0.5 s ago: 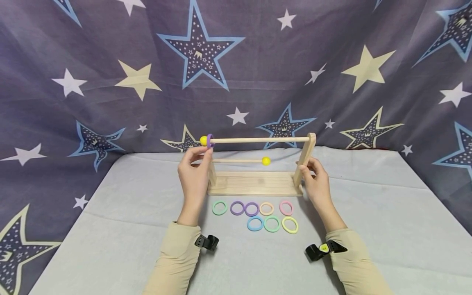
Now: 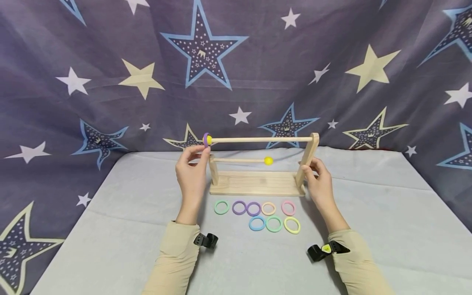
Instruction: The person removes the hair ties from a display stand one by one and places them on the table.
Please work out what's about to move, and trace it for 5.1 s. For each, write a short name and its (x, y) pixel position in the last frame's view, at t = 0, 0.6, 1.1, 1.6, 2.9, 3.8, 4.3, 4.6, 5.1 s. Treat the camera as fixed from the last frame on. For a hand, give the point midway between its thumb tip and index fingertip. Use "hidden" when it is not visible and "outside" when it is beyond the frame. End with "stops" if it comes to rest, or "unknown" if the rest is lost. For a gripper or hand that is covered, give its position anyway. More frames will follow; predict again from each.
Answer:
purple hair tie: (206, 139) (200, 139) (200, 144) (207, 160) (239, 203) (244, 217) (241, 221) stops
left hand: (203, 147) (199, 146) (196, 151) (201, 165) (230, 203) (236, 218) (236, 220) (237, 214) (240, 197)

